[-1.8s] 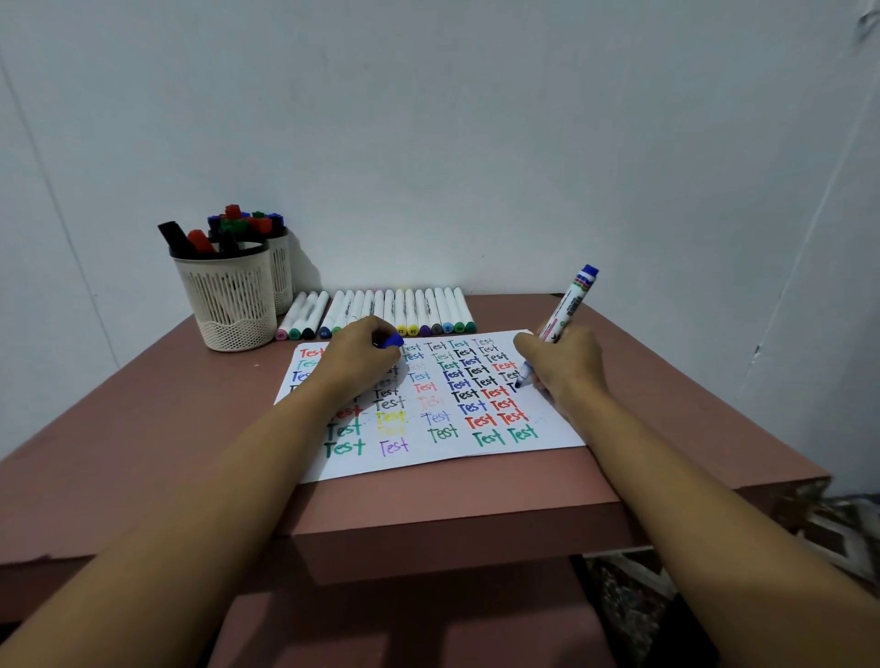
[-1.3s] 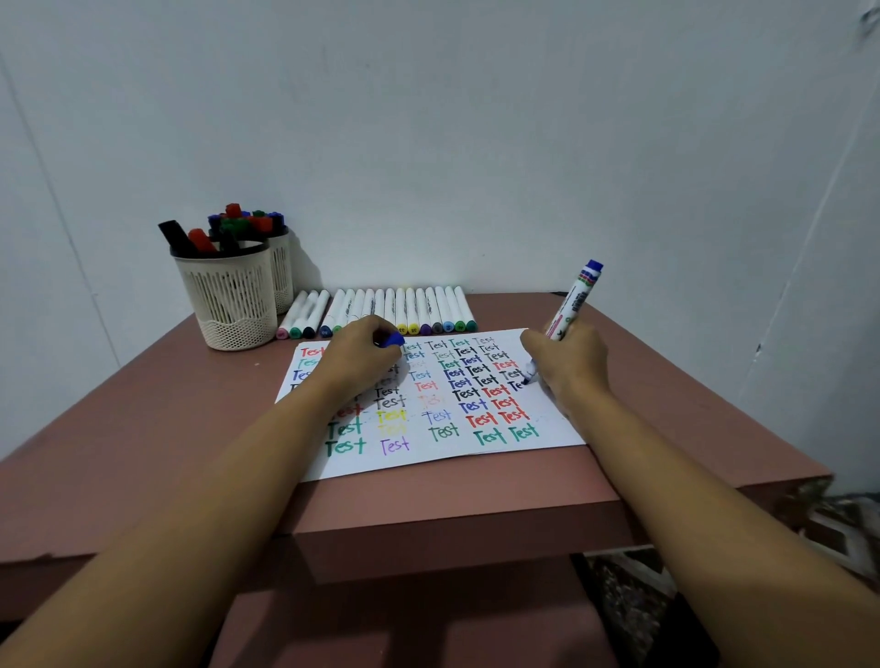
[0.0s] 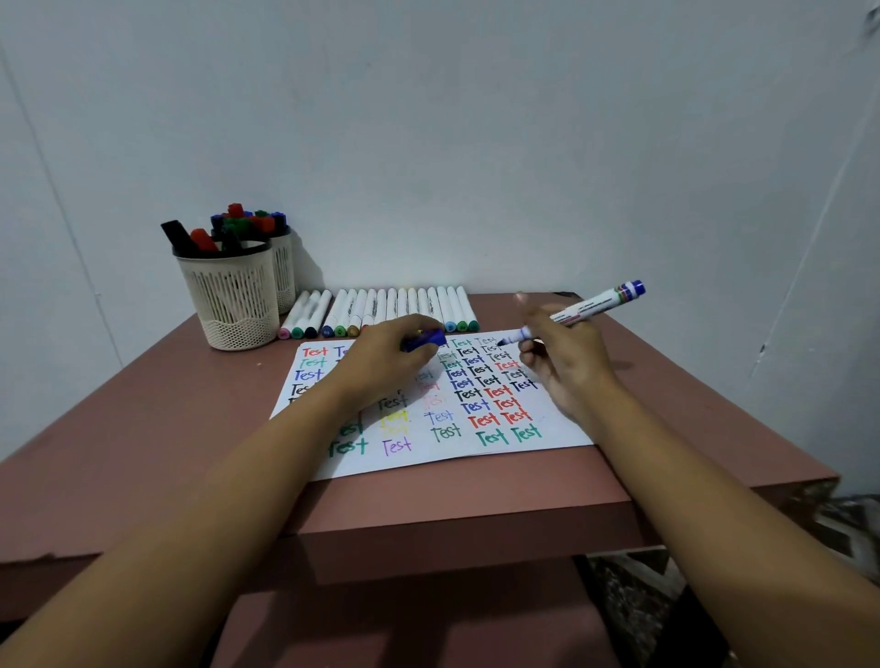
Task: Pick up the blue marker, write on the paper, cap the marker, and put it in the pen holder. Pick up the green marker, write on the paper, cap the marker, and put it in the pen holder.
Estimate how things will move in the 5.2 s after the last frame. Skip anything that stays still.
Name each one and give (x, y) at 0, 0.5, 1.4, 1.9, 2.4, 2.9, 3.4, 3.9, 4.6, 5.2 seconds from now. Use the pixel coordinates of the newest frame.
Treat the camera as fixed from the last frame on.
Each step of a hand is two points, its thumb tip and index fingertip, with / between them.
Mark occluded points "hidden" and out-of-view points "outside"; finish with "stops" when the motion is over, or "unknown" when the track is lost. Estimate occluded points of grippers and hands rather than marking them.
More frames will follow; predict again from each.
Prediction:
blue marker with printed label: (575, 314) (525, 319) (502, 315) (397, 279) (194, 165) (198, 199) (202, 228) stops
white marker with dark green ends: (467, 307) (467, 307) (467, 307) (467, 307) (467, 307) (467, 307) (467, 307) (463, 301) (459, 294) (483, 318)
blue marker cap: (428, 340) (449, 341) (443, 318) (349, 249) (163, 102) (185, 172) (202, 228) stops
left hand: (433, 341)/(444, 324) (455, 342)/(461, 329) (451, 320)/(458, 320) (368, 257)/(361, 246) (177, 121)/(163, 92) (223, 217)/(216, 218) (403, 339)/(398, 326) (411, 349)/(408, 344) (398, 329)/(395, 293) (436, 342)/(431, 342)
right hand: (516, 295)/(528, 321) (487, 318)/(487, 323) (483, 305)/(478, 320) (487, 332)/(487, 340) (463, 357)/(458, 361) (464, 356)/(458, 355) (463, 360)/(459, 354) (479, 314)/(479, 326) (509, 280)/(502, 300) (457, 312)/(456, 326)

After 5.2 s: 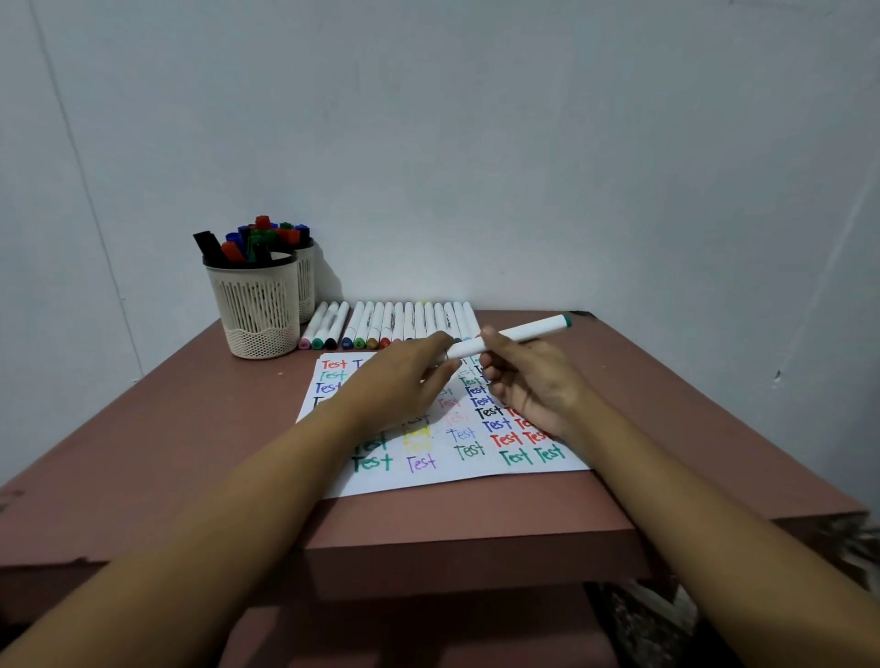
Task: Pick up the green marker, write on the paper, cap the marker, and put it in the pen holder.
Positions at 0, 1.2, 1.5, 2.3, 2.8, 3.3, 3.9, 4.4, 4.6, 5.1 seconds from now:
white marker with dark green ends: (506, 337) (609, 322) (606, 335) (601, 339) (606, 337) (608, 336) (606, 333) (621, 332) (627, 330) (542, 327)
white cap with dark green end: hidden (403, 347) (404, 352) (408, 355) (407, 355) (409, 354) (409, 355) (410, 356) (417, 349) (438, 359)
left hand: (458, 359)/(454, 359) (406, 344)/(405, 341) (408, 353)/(405, 353) (411, 356)/(410, 348) (410, 358)/(410, 347) (410, 358)/(409, 350) (411, 358)/(413, 346) (413, 357)/(415, 344) (428, 354)/(419, 332) (445, 366)/(444, 352)
right hand: (480, 330)/(479, 345) (538, 327)/(552, 347) (550, 372)/(565, 370) (549, 378)/(561, 379) (552, 375)/(564, 374) (554, 372)/(566, 372) (557, 368)/(568, 371) (564, 362)/(576, 366) (547, 326)/(571, 351) (485, 334)/(486, 340)

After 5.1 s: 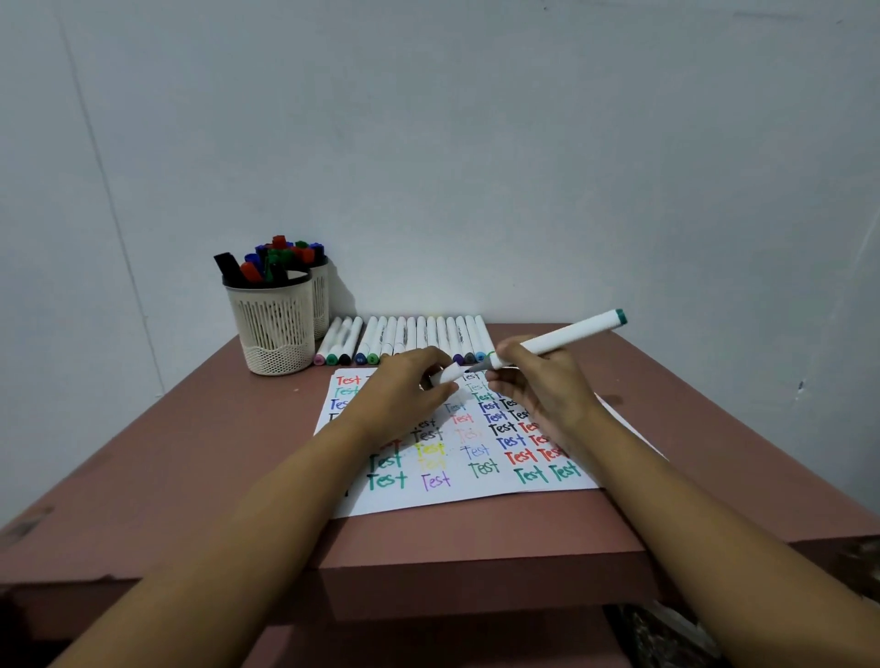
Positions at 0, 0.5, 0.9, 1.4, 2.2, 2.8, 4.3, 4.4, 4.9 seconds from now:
white marker with dark green ends: (550, 342) (524, 349) (528, 353) (472, 317) (251, 201) hidden (287, 253) stops
white marker with green ends: (484, 335) (484, 335) (484, 335) (484, 335) (484, 335) (484, 335) (505, 326) (512, 325) (517, 348)
left hand: (455, 381)/(454, 366) (461, 378)/(460, 363) (472, 379)/(456, 384) (429, 331)/(431, 331) (241, 148)/(223, 129) (312, 230)/(304, 215) (429, 364)/(428, 345) (426, 356)/(427, 337) (463, 369)/(461, 364)
right hand: (494, 349)/(495, 355) (474, 352)/(477, 358) (477, 360)/(475, 366) (523, 331)/(515, 341) (489, 381)/(483, 388) (489, 380)/(483, 378) (535, 318)/(529, 328) (547, 317)/(536, 327) (560, 312)/(550, 338)

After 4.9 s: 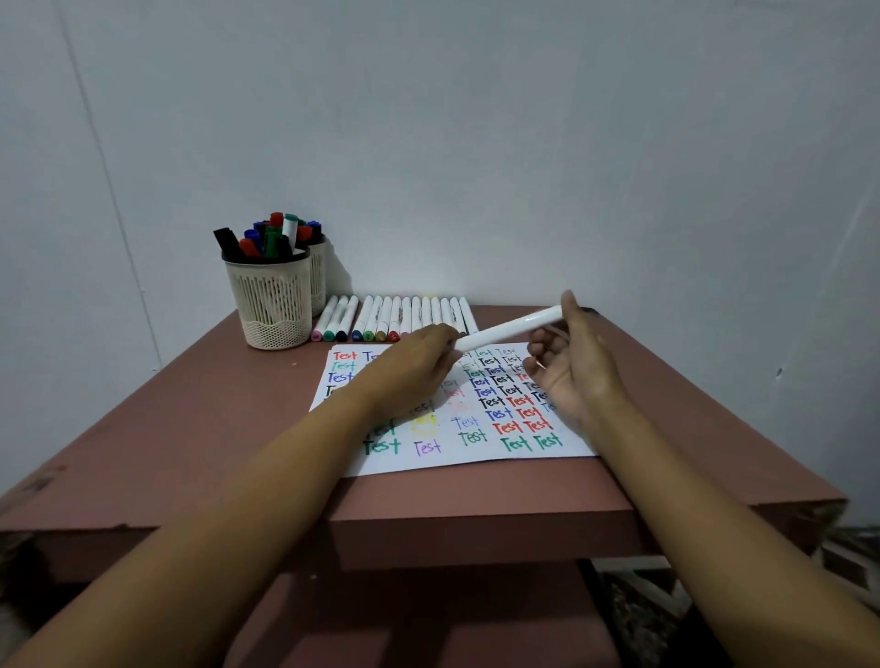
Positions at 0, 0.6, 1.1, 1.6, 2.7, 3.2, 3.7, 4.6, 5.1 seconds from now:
white marker with green ends: (509, 329) (524, 332) (527, 329) (603, 331) (614, 342) (618, 340) (614, 338) (614, 336) (638, 339)
white cap with green end: hidden hidden (460, 348) hidden (417, 351) stops
left hand: (457, 348)/(455, 344) (478, 358)/(467, 357) (483, 351)/(469, 339) (411, 337)/(418, 319) (422, 350)/(421, 339) (421, 351)/(421, 338) (423, 351)/(421, 340) (423, 352)/(423, 340) (422, 340)/(425, 337)
right hand: (552, 295)/(541, 320) (493, 328)/(490, 340) (504, 319)/(497, 331) (529, 328)/(553, 337) (551, 377)/(565, 377) (559, 375)/(573, 377) (558, 374)/(574, 376) (564, 369)/(579, 373) (571, 350)/(585, 363)

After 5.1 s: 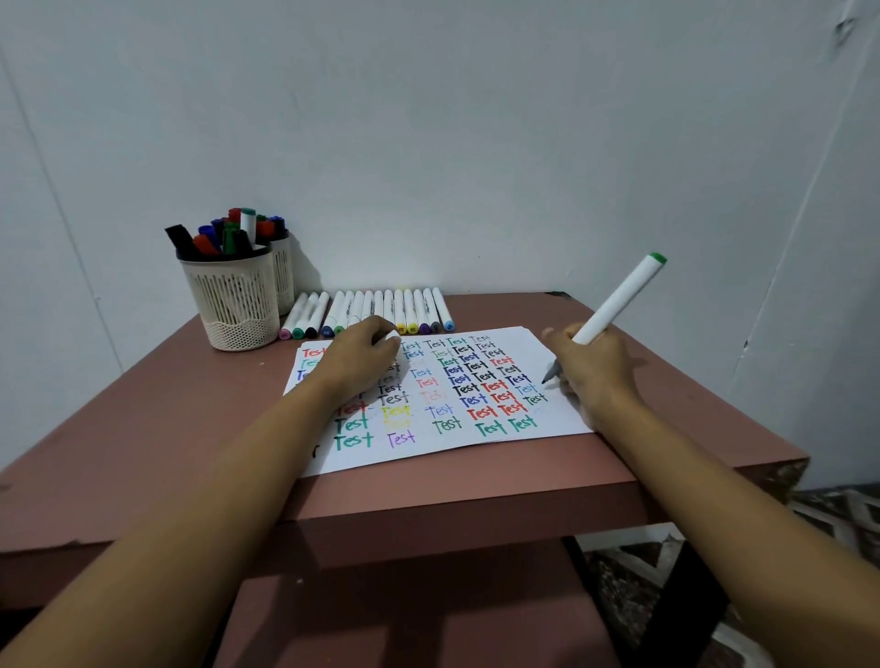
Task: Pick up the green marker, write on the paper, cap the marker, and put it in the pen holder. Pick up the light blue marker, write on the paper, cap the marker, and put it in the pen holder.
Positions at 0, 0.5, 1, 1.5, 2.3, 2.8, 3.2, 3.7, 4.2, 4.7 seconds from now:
white marker with green ends: (608, 315) (538, 282) (500, 297) (487, 305) (437, 295) (294, 213) (201, 183) (218, 204) (233, 223) (233, 223)
white cap with green end: (392, 337) (408, 332) (417, 334) (428, 335) hidden hidden hidden hidden hidden hidden
left hand: (394, 330)/(398, 327) (415, 327)/(413, 321) (427, 332)/(428, 326) (436, 338)/(425, 338) (398, 295)/(396, 298) (265, 166)/(243, 140) (184, 130)/(172, 103) (249, 200)/(242, 188) (393, 347)/(391, 335) (398, 348)/(397, 345)
right hand: (544, 331)/(558, 343) (485, 299)/(485, 303) (447, 309)/(447, 316) (435, 313)/(447, 325) (480, 279)/(460, 304) (457, 350)/(462, 375) (450, 341)/(446, 355) (434, 348)/(442, 341) (434, 343)/(445, 349) (456, 319)/(460, 326)

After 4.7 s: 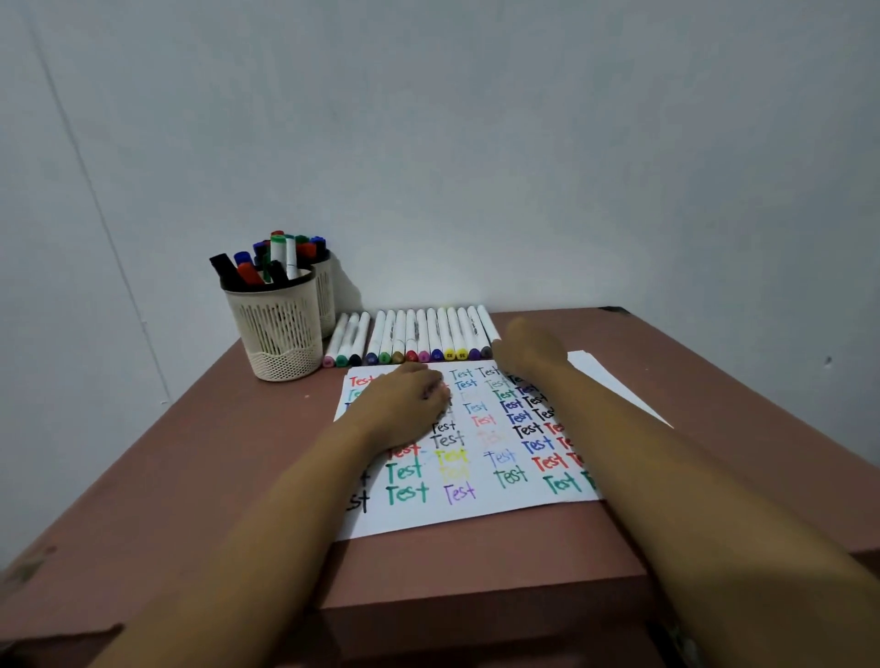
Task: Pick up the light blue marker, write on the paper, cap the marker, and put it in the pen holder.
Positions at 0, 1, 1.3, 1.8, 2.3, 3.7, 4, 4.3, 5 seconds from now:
white marker with light blue ends: (490, 326) (512, 360) (524, 354) (529, 356) (622, 354) (663, 365) (709, 363) (680, 367) (683, 365)
left hand: (447, 380)/(444, 375) (461, 379)/(462, 354) (468, 376)/(465, 359) (483, 379)/(479, 356) (420, 373)/(430, 355) (418, 388)/(436, 369) stops
right hand: (506, 345)/(510, 353) (558, 340)/(562, 352) (497, 354)/(495, 365) (506, 353)/(503, 361) (547, 348)/(570, 353) (606, 398)/(640, 409) (630, 376)/(650, 392) (615, 396)/(643, 410) (621, 393)/(646, 407)

